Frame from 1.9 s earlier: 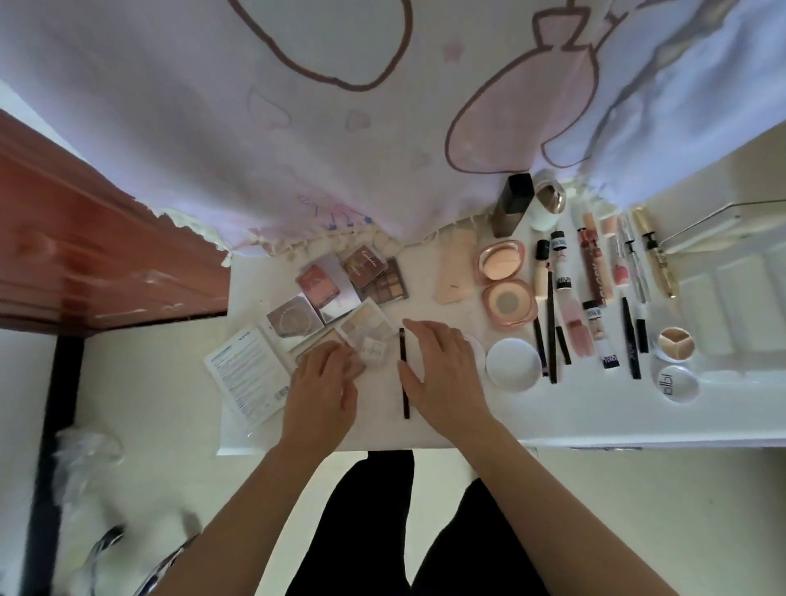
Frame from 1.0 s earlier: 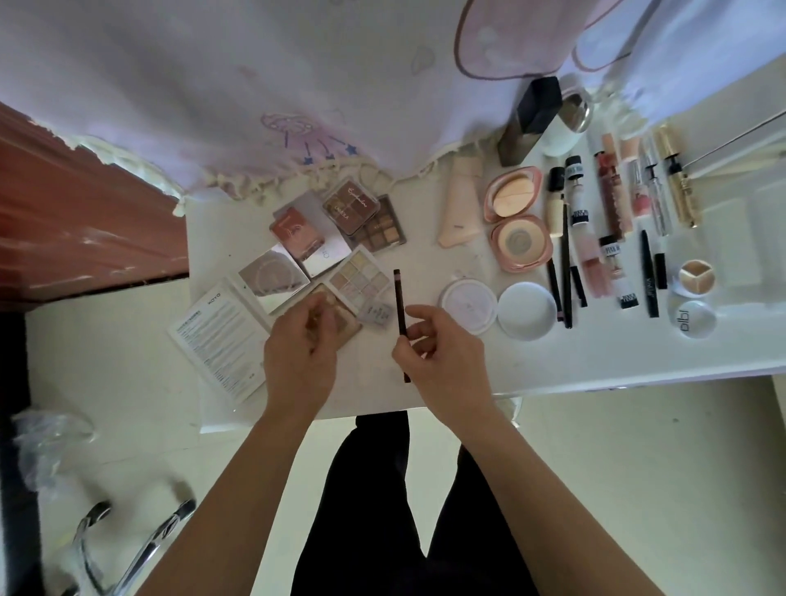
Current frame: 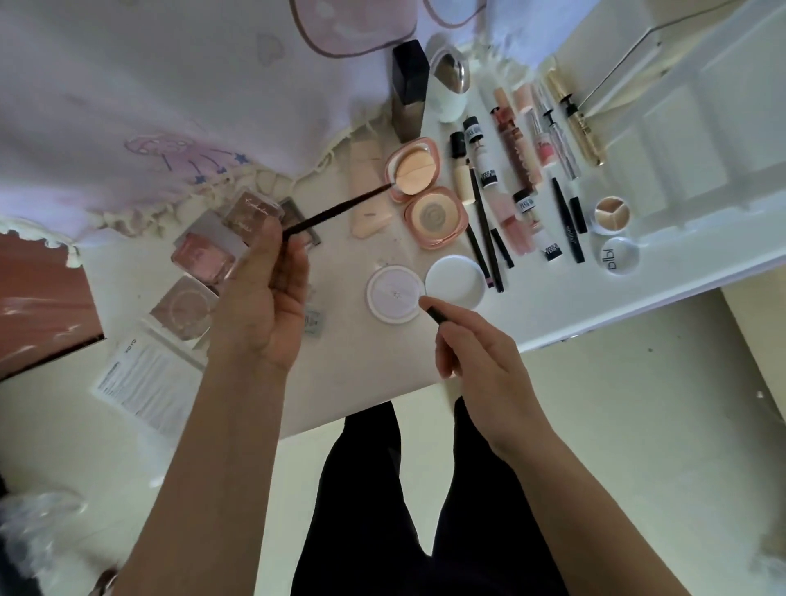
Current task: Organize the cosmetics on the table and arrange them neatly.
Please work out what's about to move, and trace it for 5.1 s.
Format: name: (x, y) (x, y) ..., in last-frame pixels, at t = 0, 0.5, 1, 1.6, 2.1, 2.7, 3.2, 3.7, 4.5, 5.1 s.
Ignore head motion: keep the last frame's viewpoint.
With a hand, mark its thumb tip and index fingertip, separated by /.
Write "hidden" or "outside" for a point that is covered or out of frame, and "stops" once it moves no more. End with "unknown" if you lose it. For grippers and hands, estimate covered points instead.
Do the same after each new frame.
thin black makeup pencil: (329, 214) (445, 258) (451, 262) (528, 265) (558, 252) (586, 267) stops
short black pencil cap: (437, 316) (519, 303) (533, 295) (562, 277) (603, 286) (578, 280) (583, 284) stops
small clear case of white eyeshadow: (312, 322) (312, 322) (312, 322) (312, 322) (312, 322) (312, 322) (312, 322) (312, 322) (318, 334) (203, 282)
left hand: (284, 228)/(286, 224) (432, 305)/(446, 289) (456, 303)/(460, 291) (533, 298)/(529, 291) (578, 277)/(575, 279) (527, 303)/(533, 326) (496, 323)/(499, 335) (289, 359)/(288, 346) (237, 382)/(263, 349) (249, 375)/(153, 190)
right hand: (447, 324)/(418, 313) (518, 301)/(508, 299) (529, 306)/(527, 297) (560, 295)/(563, 282) (604, 305)/(611, 296) (597, 296)/(586, 289) (591, 313)/(585, 298) (396, 331)/(388, 300) (304, 344)/(323, 323) (215, 278)/(209, 273)

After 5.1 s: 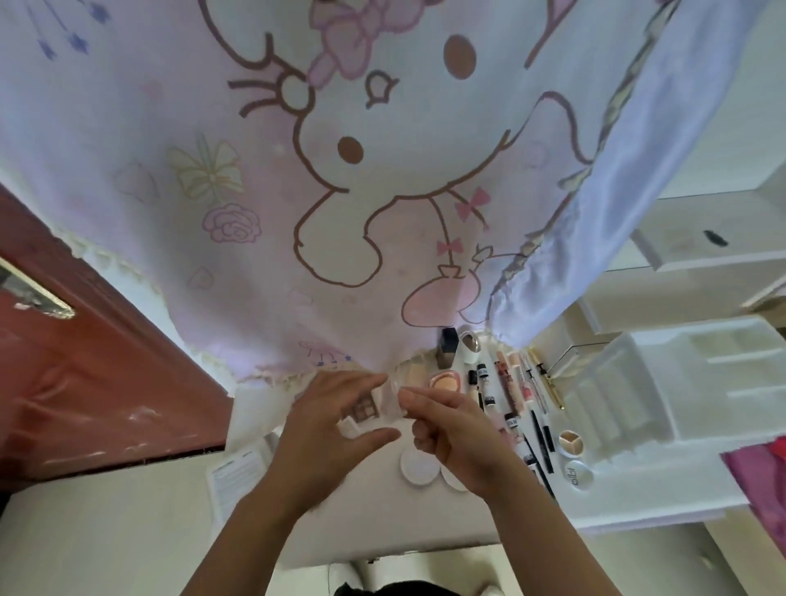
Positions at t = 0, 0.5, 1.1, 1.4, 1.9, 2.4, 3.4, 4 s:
small clear case of white eyeshadow: (391, 403) (483, 409) (480, 420) (464, 441) (437, 415) (403, 368) (402, 378) hidden
left hand: (401, 436)/(390, 374) (498, 460)/(475, 398) (478, 435)/(468, 423) (433, 434)/(434, 435) (404, 382)/(409, 382) (391, 336)/(391, 335) (367, 387)/(357, 364) (380, 390)/(363, 358)
right hand: (400, 402)/(388, 401) (505, 407)/(495, 415) (503, 429)/(490, 390) (473, 469)/(470, 418) (427, 423)/(446, 398) (396, 368)/(419, 373) (393, 394)/(393, 385) (407, 361)/(398, 339)

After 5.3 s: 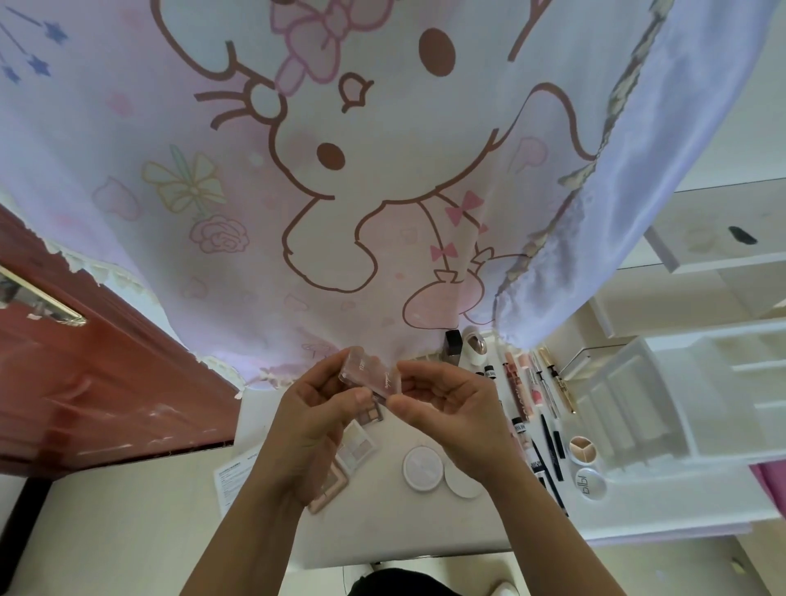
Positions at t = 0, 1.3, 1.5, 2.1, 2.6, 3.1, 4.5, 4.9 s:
small four-pan reddish eyeshadow palette: (370, 374) (382, 416) (370, 404) (370, 421) (374, 415) (368, 402) (390, 441) (391, 434)
left hand: (376, 404)/(366, 352) (396, 448)/(383, 373) (375, 422)/(372, 379) (380, 404)/(393, 404) (376, 413)/(396, 396) (362, 386)/(390, 389) (378, 420)/(381, 423) (377, 417)/(385, 420)
right hand: (393, 402)/(399, 363) (391, 424)/(397, 398) (392, 424)/(415, 393) (369, 450)/(377, 370) (383, 448)/(367, 365) (434, 348)/(421, 350) (407, 431)/(404, 435) (411, 427)/(408, 428)

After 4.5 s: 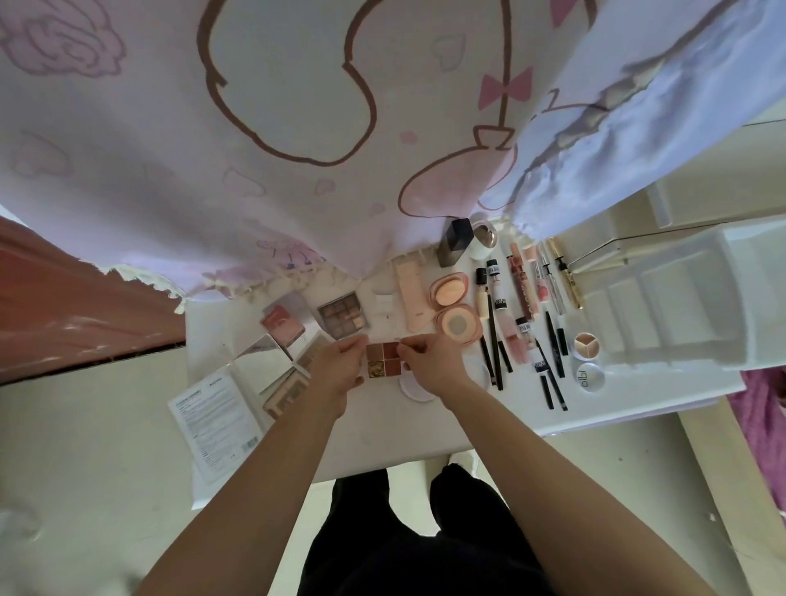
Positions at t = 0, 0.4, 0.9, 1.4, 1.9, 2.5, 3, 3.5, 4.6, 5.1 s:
black nine-pan brown eyeshadow palette: (343, 316) (343, 316) (343, 316) (335, 308) (328, 312) (365, 326) (401, 379) (414, 426) (408, 423) (351, 322)
left hand: (367, 335)/(370, 337) (364, 329)/(374, 333) (351, 345)/(356, 338) (330, 333)/(327, 294) (336, 331)/(316, 278) (366, 338)/(369, 306) (421, 402)/(397, 338) (416, 408)/(398, 372) (377, 411)/(390, 378) (327, 286)/(331, 280)
right hand: (404, 346)/(399, 349) (406, 340)/(400, 340) (404, 344)/(400, 333) (405, 351)/(403, 336) (388, 320)/(378, 298) (392, 350)/(389, 316) (459, 406)/(410, 353) (463, 423)/(421, 379) (454, 351)/(445, 341) (377, 264)/(368, 249)

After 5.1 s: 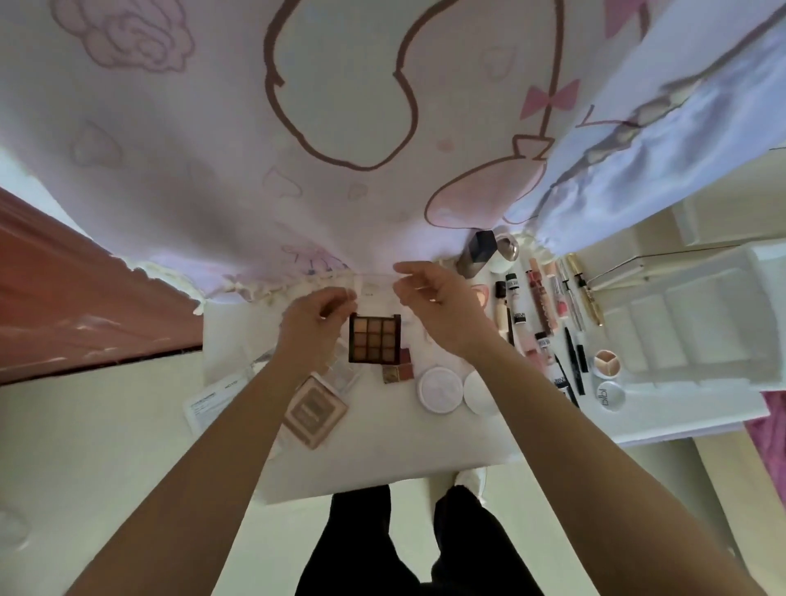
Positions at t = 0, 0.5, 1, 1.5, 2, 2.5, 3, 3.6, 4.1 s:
black nine-pan brown eyeshadow palette: (375, 339) (351, 319) (357, 320) (362, 326) stops
white nine-pan pastel eyeshadow palette: (340, 369) (340, 369) (340, 369) (340, 369) (336, 365) (356, 370) (379, 370) stops
left hand: (352, 304)/(356, 299) (328, 290)/(332, 284) (336, 292)/(339, 286) (322, 295)/(323, 289) (291, 381)/(296, 376) (334, 366)/(348, 358) (376, 389)/(369, 377) (387, 394)/(386, 356) (376, 394)/(364, 356)
right hand: (401, 284)/(393, 270) (383, 348)/(374, 325) (398, 352)/(390, 345) (382, 371)/(387, 356) (339, 378)/(351, 352) (377, 365)/(365, 360) (376, 416)/(387, 350) (388, 419)/(383, 370) (407, 392)/(405, 349)

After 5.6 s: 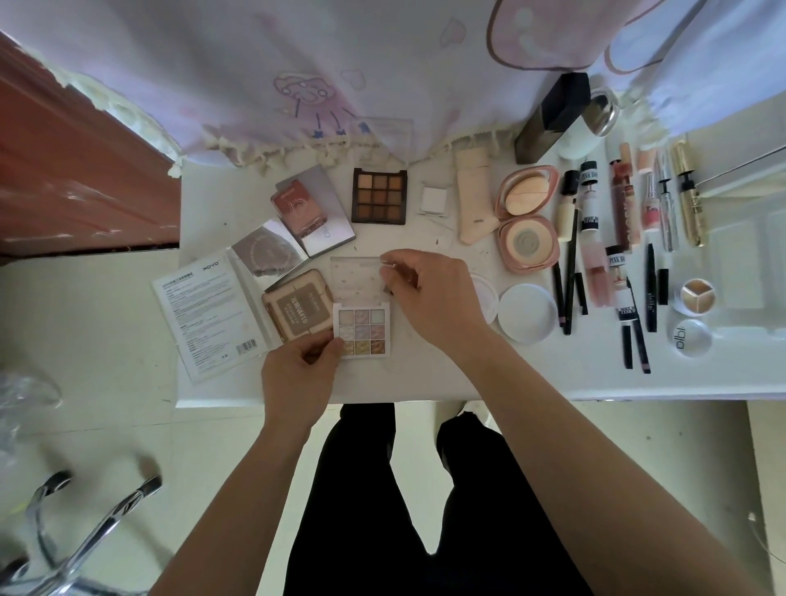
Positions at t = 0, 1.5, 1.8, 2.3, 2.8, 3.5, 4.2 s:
white nine-pan pastel eyeshadow palette: (362, 331) (383, 289) (376, 298) (376, 298) (376, 298) hidden hidden
small pink blush compact: (298, 209) (298, 209) (298, 209) (293, 212) (304, 218) (318, 254) (343, 272)
left hand: (341, 337)/(347, 325) (362, 289)/(359, 277) (308, 250)/(297, 229) (295, 265)/(269, 227) (254, 224)/(256, 200) (319, 276)/(308, 233) (339, 296)/(332, 241)
right hand: (388, 263)/(383, 255) (405, 313)/(417, 274) (385, 277)/(391, 243) (297, 233)/(290, 200) (294, 241)/(299, 199) (331, 261)/(327, 258) (374, 269)/(367, 263)

